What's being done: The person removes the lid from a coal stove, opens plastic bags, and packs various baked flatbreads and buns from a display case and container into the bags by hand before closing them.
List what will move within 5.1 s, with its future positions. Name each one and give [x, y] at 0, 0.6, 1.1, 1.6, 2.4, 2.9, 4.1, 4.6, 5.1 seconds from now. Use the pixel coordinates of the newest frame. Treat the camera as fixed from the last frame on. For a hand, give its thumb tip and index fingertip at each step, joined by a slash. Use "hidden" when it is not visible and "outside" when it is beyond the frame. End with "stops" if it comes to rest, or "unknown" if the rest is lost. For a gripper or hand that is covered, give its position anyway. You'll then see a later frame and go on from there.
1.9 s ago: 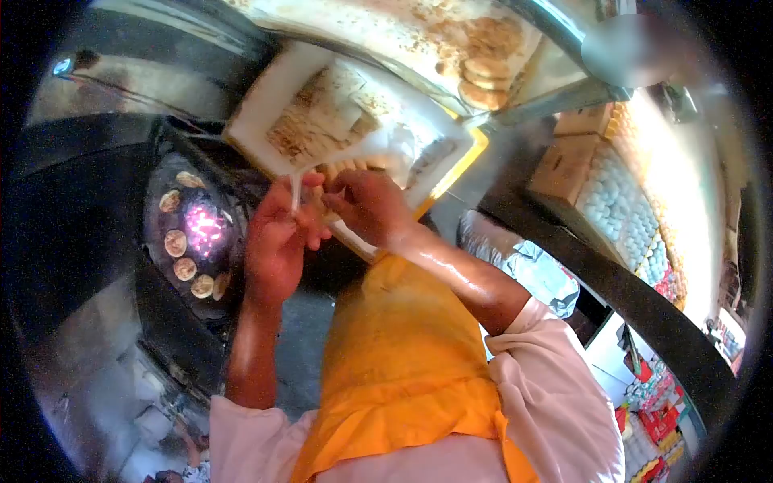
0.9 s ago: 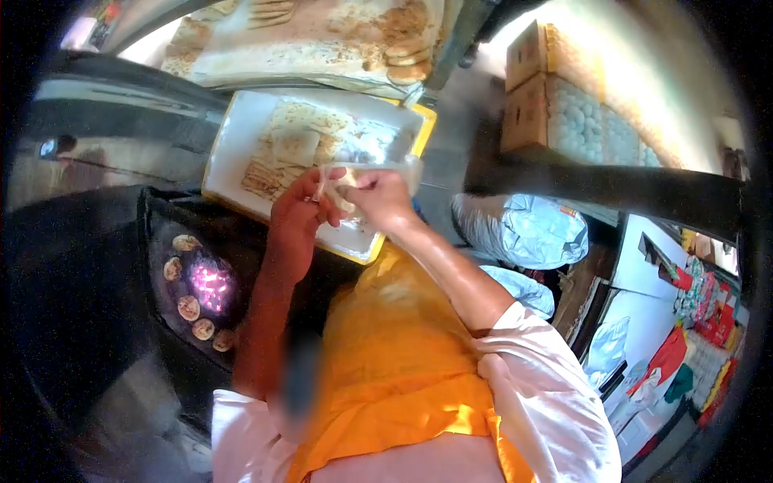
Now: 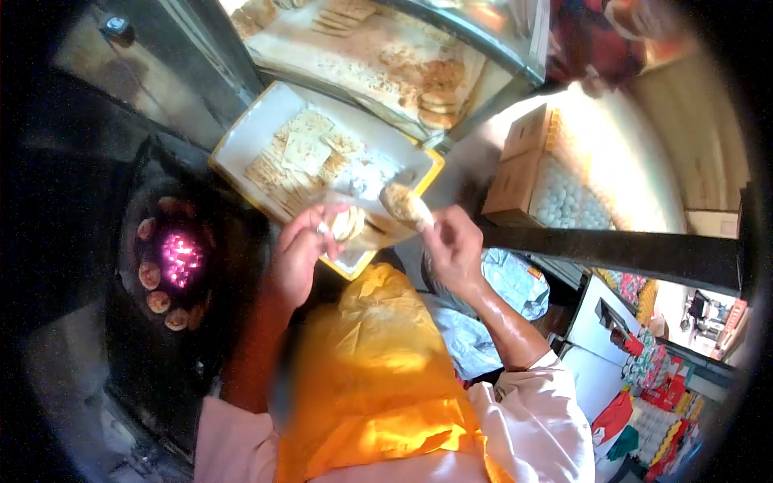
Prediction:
clear plastic bag of round buns: [360, 225] [335, 214] [314, 217] [321, 201] outside outside outside outside outside
round golden bun: [406, 205] [373, 130] [310, 141] hidden hidden [357, 110] stops
left hand: [324, 234]/[332, 235] [326, 228]/[330, 236] [343, 246]/[347, 240] [334, 237]/[337, 232] unknown
right hand: [423, 225]/[431, 224] [385, 136]/[386, 142] [309, 163]/[309, 148] [376, 180]/[375, 168] unknown

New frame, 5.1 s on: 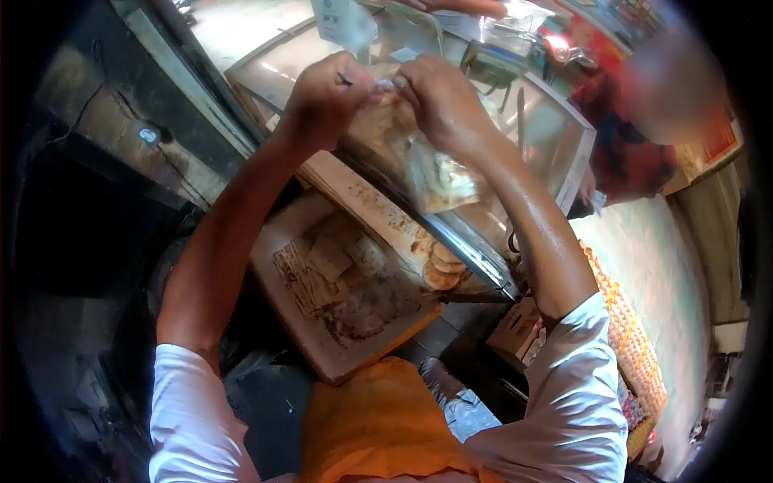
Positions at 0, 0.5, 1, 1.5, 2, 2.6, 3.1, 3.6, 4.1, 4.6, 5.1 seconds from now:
clear plastic bag of round buns: [377, 127] [369, 121] [369, 119] [354, 108] stops
clear plastic bag of square flatbreads: [444, 171] [444, 171] [444, 171] [442, 147] [463, 148] [460, 151] [460, 143] [473, 141] stops
left hand: [376, 83]/[365, 87] [379, 76]/[378, 71] [368, 88]/[357, 88] [403, 140]/[410, 132] [441, 163]/[445, 156] [450, 171]/[453, 163] [449, 172]/[450, 166] [449, 172]/[448, 164] [453, 174]/[451, 168] [458, 185]/[455, 176] [453, 189]/[458, 178]
right hand: [403, 102]/[400, 85] [385, 75]/[379, 80] [399, 75]/[405, 74] [447, 140]/[440, 130] [483, 157]/[481, 154] [486, 155]/[480, 155] [491, 163]/[494, 154] [476, 189]/[481, 173] [481, 185]/[487, 180] [472, 187]/[478, 179] [484, 182]/[483, 176]

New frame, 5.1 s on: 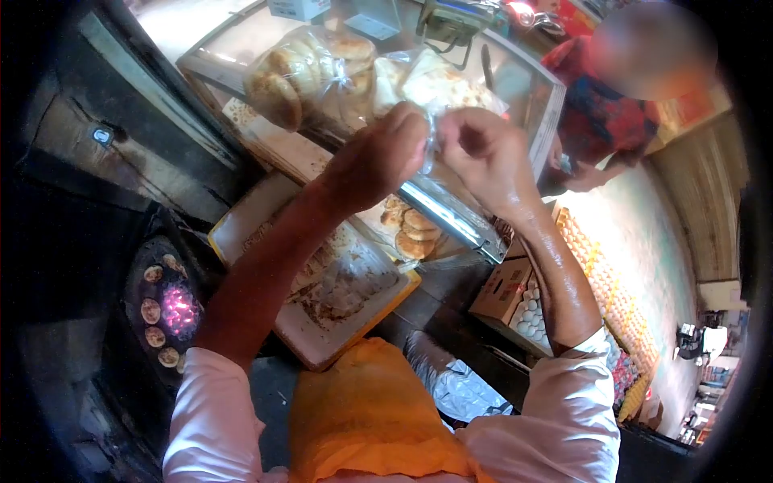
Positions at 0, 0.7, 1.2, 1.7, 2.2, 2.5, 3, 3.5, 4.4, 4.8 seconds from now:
left hand: [417, 146]/[420, 133] [418, 150]/[425, 137] [431, 144]/[434, 131] [413, 131]/[416, 120] [430, 139]/[428, 131] [437, 149]/[437, 139] [439, 150]/[448, 135] [434, 150]/[439, 136] [479, 161]/[467, 168] [480, 173]/[466, 186]
right hand: [451, 134]/[450, 129] [449, 150]/[446, 143] [459, 133]/[455, 134] [472, 143]/[468, 140] [457, 155]/[455, 136] [460, 159]/[460, 140] [472, 145]/[471, 148] [483, 148]/[484, 143] [500, 105]/[500, 110] [499, 103]/[497, 100]

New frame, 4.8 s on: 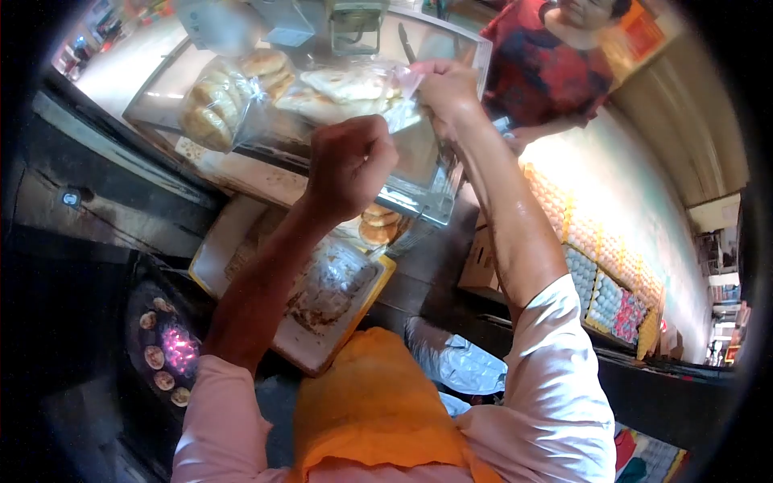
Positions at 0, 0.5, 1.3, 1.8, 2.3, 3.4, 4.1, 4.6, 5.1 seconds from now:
round golden bun: hidden hidden hidden [282, 250] [285, 302] [305, 332] stops
clear plastic bag of square flatbreads: [350, 94] [345, 94] hidden hidden [339, 104] [339, 104] [339, 104] [365, 101] [378, 97]
square browned flatbread: hidden hidden hidden hidden hidden [302, 243] [381, 234] [330, 207] [376, 166]
left hand: [384, 138]/[373, 152] [381, 141]/[369, 150] [296, 187]/[284, 165] [294, 363]/[295, 358] [268, 323]/[244, 293] [315, 351]/[312, 339] [276, 238]/[258, 191] [307, 98]/[304, 106] [335, 119]/[327, 120]
right hand: [407, 75]/[404, 73] [411, 73]/[411, 75] [325, 304]/[320, 298] [281, 268]/[284, 271] [279, 276]/[280, 273] [314, 263]/[318, 260] [400, 284]/[399, 248] [391, 230]/[382, 200] [413, 184]/[407, 150]

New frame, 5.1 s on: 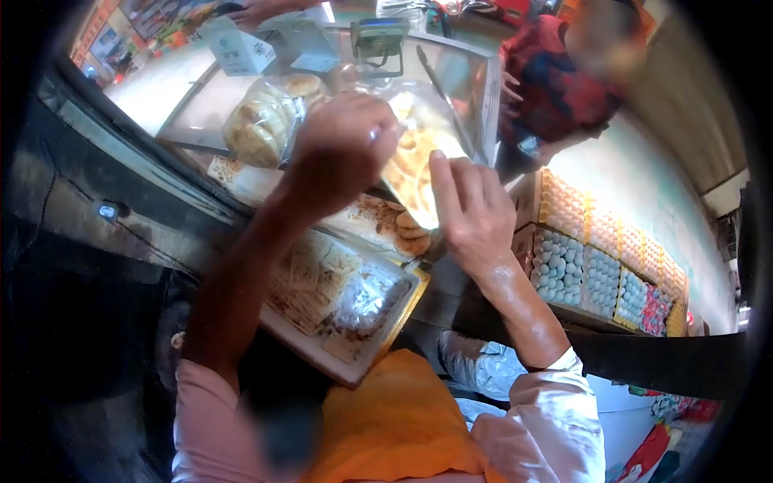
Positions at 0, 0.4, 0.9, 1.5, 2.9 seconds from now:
clear plastic bag of square flatbreads: [411, 115] [392, 123] [382, 125] [378, 133] [371, 129]
square browned flatbread: [423, 171] [418, 186] [423, 183] [425, 158] [370, 104]
left hand: [387, 131]/[378, 133] [344, 163]/[358, 147] [378, 187]/[390, 173] [356, 157]/[358, 143] [340, 131]/[343, 134]
right hand: [454, 185]/[449, 155] [455, 198]/[444, 175] [457, 191]/[452, 163] [456, 180]/[459, 155] [398, 146]/[402, 132]

